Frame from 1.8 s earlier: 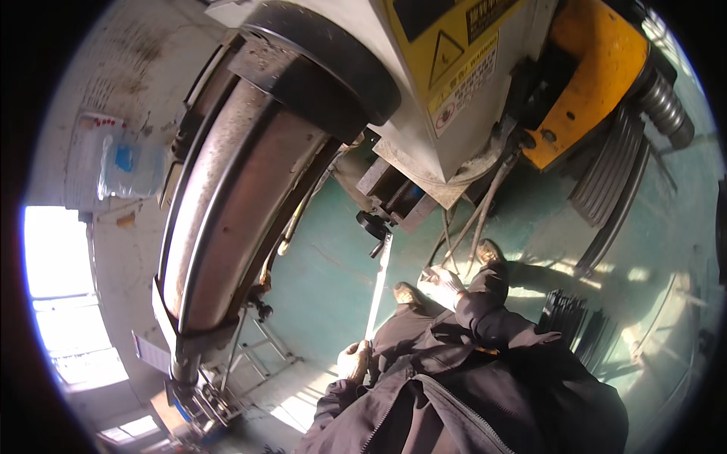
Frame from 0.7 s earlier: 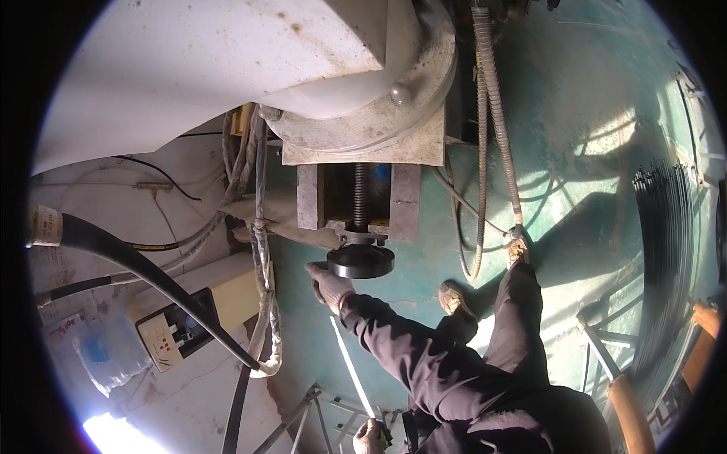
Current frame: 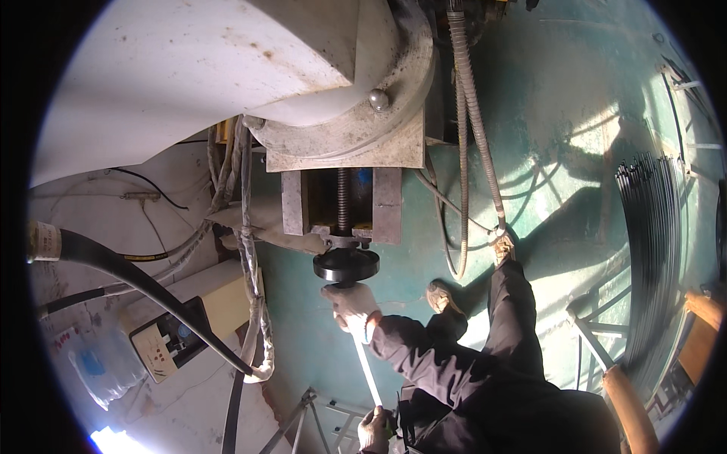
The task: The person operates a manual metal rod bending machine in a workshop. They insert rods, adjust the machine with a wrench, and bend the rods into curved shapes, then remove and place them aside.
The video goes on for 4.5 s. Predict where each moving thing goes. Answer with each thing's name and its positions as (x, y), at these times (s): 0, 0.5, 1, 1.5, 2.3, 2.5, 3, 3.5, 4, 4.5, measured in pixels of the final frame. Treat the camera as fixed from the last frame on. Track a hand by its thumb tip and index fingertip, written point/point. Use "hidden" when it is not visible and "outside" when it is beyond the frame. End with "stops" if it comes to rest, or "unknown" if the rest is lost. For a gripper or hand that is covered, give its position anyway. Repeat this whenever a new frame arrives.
tape measure: (369, 377) (357, 377) (425, 363) (663, 254) hidden hidden hidden hidden hidden hidden
left hand: (380, 408)/(389, 413) (374, 418)/(383, 426) (402, 398)/(402, 406) (611, 323)/(575, 335) (639, 174)/(621, 190) (634, 153)/(630, 163) unknown
right hand: (324, 299)/(324, 305) (338, 265)/(341, 268) (502, 304)/(478, 314) (702, 185)/(691, 198) unknown

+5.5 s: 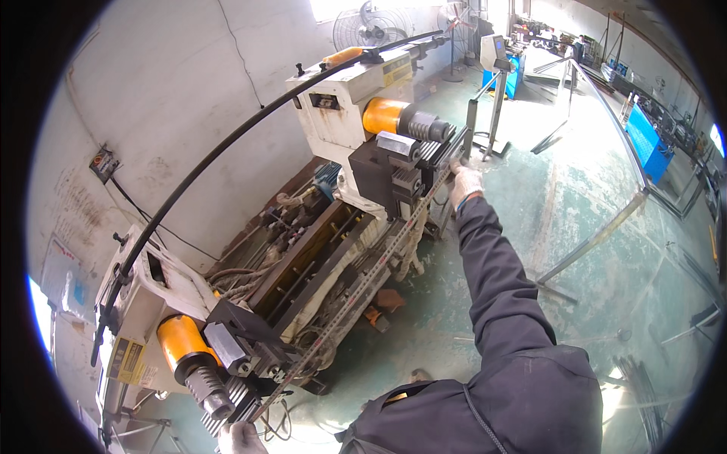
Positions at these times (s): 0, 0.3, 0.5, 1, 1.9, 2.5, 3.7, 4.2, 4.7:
tape measure: (359, 293) (367, 271) (364, 267) (351, 275) (301, 331) (302, 329) outside outside outside
black handwheel with crank: (210, 399) (210, 399) (210, 399) (210, 399) (210, 399) (210, 399) (210, 399) (210, 399) (227, 388)
left hand: (249, 423)/(249, 426) (255, 419)/(255, 422) (263, 419)/(262, 418) (251, 411)/(251, 415) (223, 426)/(220, 429) (222, 425)/(220, 423) outside outside outside
right hand: (453, 158)/(451, 156) (458, 137)/(454, 133) (452, 133)/(449, 131) (454, 133)/(453, 133) (456, 118)/(455, 124) (457, 111)/(456, 122) outside/(279, 448) (226, 421)/(212, 405) (217, 386)/(217, 380)

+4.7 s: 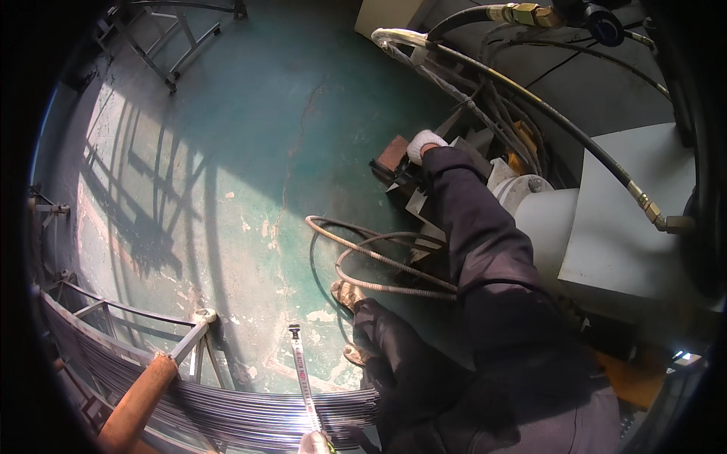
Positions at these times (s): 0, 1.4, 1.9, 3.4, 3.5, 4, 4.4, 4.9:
tape measure: (306, 388) (305, 378) (310, 402) (574, 449) (576, 447) (603, 428) (603, 420) (605, 416)
black handwheel with crank: (409, 166) (416, 147) (410, 153) hidden hidden hidden hidden hidden
left hand: (325, 441)/(314, 428) (323, 434)/(314, 424) (331, 450)/(329, 446) outside (561, 453)/outside (588, 446)/(589, 449) (591, 442)/(592, 445) (593, 438)/(593, 441)
right hand: (411, 149)/(418, 144) (410, 156)/(429, 142) (416, 147)/(430, 142) (585, 444)/(586, 439) (586, 443)/(586, 438) (613, 417)/(613, 412) (615, 404)/(615, 402) (616, 402)/(617, 399)

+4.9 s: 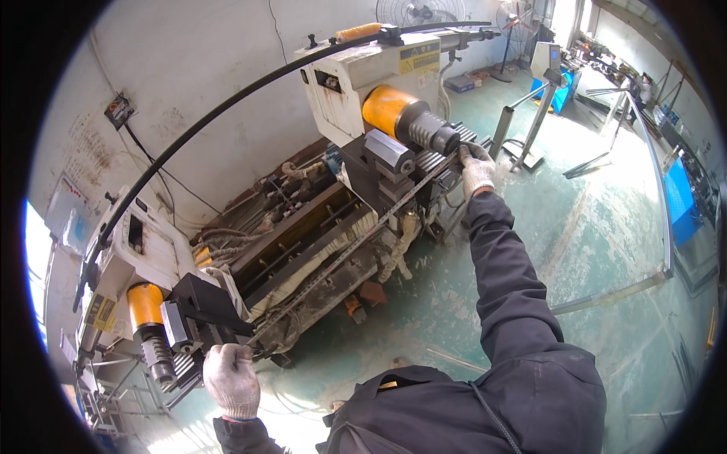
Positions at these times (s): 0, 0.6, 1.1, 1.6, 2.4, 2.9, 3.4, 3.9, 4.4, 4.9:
tape measure: (354, 250) (345, 249) (297, 304) (261, 298) (262, 295) (265, 291) (268, 287) (267, 288) (267, 288) (319, 334)
left hand: (245, 352)/(241, 356) (240, 341)/(236, 346) (197, 395)/(197, 397) (168, 387)/(166, 389) (169, 382)/(168, 381) (168, 382)/(168, 382) (174, 381)/(173, 379) (170, 382)/(169, 378) (170, 382)/(168, 379) (231, 417)/(229, 417)
right hand: (463, 145)/(460, 144) (465, 143)/(463, 142) (482, 130)/(479, 139) (481, 125)/(477, 130) (477, 120)/(477, 130) (479, 120)/(478, 121) (474, 119)/(475, 124) (474, 119)/(472, 125) (474, 118)/(470, 124) (476, 144)/(469, 151)

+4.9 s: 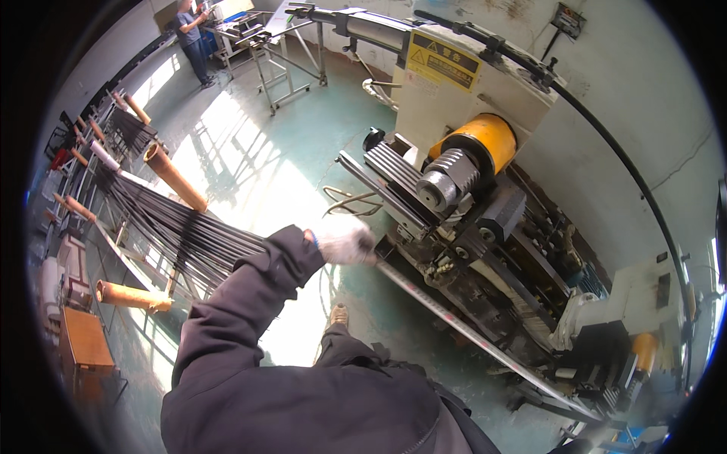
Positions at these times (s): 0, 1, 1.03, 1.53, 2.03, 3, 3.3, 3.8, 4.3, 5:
tape measure: (471, 334) (245, 287) (245, 283) (269, 244) (266, 236) (246, 248) (284, 180) (389, 23) hidden hidden
dark hex nut: hidden hidden hidden hidden hidden hidden (544, 79) (544, 75) (539, 77) (530, 66)
left hand: (370, 260)/(363, 252) (243, 316)/(247, 322) (244, 314)/(248, 320) (257, 267)/(257, 271) (252, 255)/(251, 259) (252, 241)/(255, 238) (296, 157)/(295, 170) (404, 19)/(399, 24) (430, 6)/(425, 9) (431, 10)/(426, 13)
right hand: (607, 413)/(602, 409) (321, 179)/(338, 170) (325, 174)/(342, 166) (371, 146)/(390, 137) (381, 142)/(390, 143) (462, 27)/(469, 21) (559, 78)/(567, 58) (560, 64)/(575, 57) (536, 88)/(551, 67) (544, 60)/(567, 55)

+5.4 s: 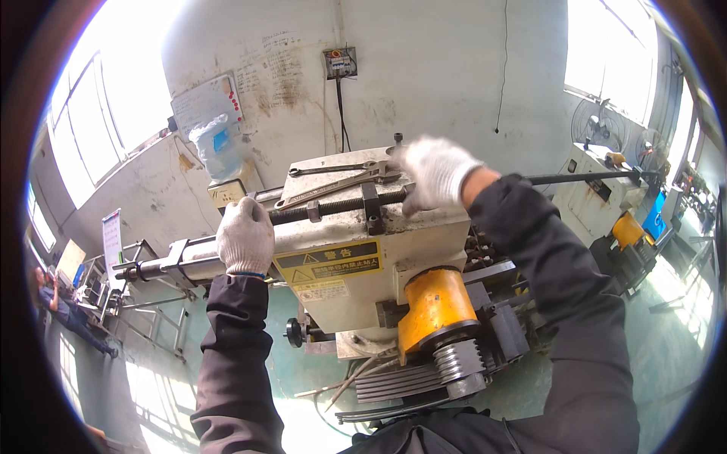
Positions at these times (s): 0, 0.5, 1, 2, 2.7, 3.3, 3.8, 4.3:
dark hex nut: (409, 194) (401, 197) (384, 200) stops
dark hex nut: (314, 210) (314, 210) (315, 211) (332, 207) (341, 208) (356, 204) stops
right hand: (413, 173)/(416, 144) (419, 147)/(422, 127) (304, 174)/(305, 181) (317, 181)/(311, 176) (331, 192)/(336, 180) (328, 185)/(356, 184) (353, 207)/(353, 192) (351, 177)/(337, 168)

